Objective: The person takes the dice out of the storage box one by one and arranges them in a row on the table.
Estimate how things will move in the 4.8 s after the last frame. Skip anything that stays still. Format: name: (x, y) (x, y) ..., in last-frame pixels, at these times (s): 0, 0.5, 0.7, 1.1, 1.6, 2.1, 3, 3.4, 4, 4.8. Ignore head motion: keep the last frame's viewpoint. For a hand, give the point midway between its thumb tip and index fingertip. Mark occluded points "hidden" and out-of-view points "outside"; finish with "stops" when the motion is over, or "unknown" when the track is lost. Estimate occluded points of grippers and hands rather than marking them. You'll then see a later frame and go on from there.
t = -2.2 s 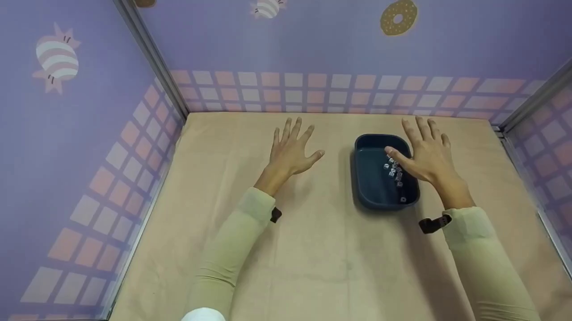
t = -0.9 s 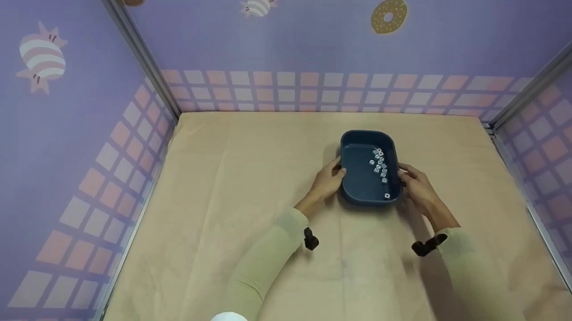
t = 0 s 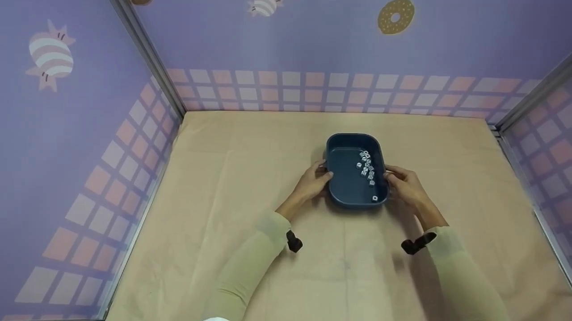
dark blue storage box: (356, 170) (367, 173) stops
small white die: (374, 198) (374, 198) (374, 198) (374, 198) (384, 200) (353, 191) (319, 181) stops
left hand: (325, 162) (364, 169) (376, 178) (382, 193) (385, 197) (383, 192) (317, 177) (317, 179) (360, 167) (380, 181)
right hand: (381, 166) (384, 163) (384, 162) (391, 163) stops

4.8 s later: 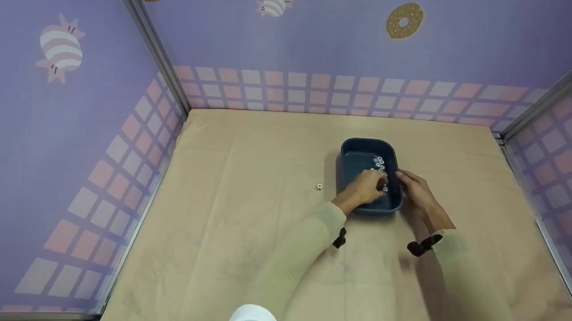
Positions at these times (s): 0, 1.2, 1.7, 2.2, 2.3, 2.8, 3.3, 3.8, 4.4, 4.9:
small white die: hidden (378, 177) (325, 172) (315, 184) stops
left hand: (383, 185) (376, 175) (323, 168) (314, 180) (314, 181) (316, 181) (318, 183) (344, 165) (385, 166) (382, 177)

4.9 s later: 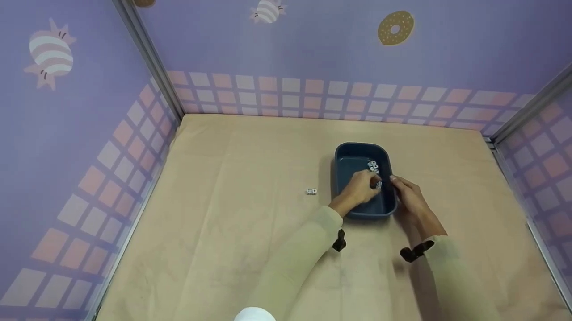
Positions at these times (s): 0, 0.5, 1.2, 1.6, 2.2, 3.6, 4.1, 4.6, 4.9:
small white die: hidden hidden (380, 186) (369, 178) (316, 180) hidden hidden (305, 191) (305, 191)
left hand: (376, 182) (377, 187) (380, 183) (367, 176) (314, 177) (313, 184) (356, 172) (374, 177) (374, 180)

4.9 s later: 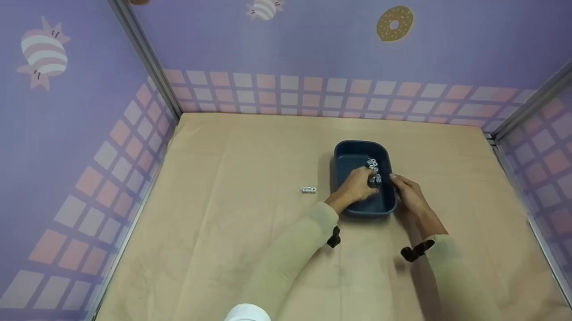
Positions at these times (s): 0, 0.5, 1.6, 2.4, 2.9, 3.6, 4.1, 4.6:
small white die: hidden hidden (350, 172) (300, 189) stops
left hand: (373, 178) (374, 183) (349, 169) (300, 186) (303, 187) (318, 172) (362, 161) (369, 169)

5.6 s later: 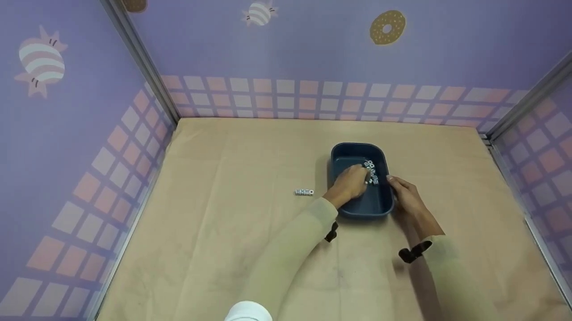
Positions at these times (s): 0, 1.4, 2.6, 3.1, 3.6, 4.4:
small white die: (366, 182) (291, 186) (293, 192) stops
left hand: (363, 180) (291, 184) (303, 185) (353, 166) (371, 174) (368, 183)

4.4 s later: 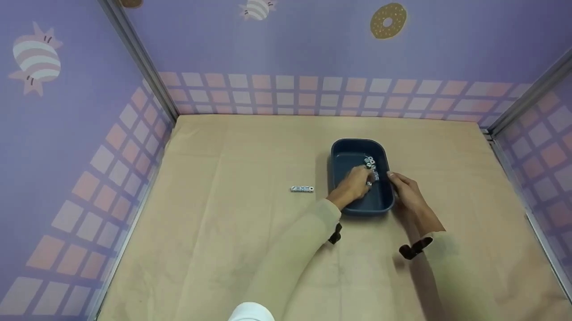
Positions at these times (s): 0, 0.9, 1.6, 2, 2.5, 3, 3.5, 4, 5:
small white die: (369, 184) (338, 164) (289, 186) stops
left hand: (368, 179) (334, 162) (287, 184) (290, 186) (296, 183) (344, 165) (373, 170) (375, 177) (374, 176)

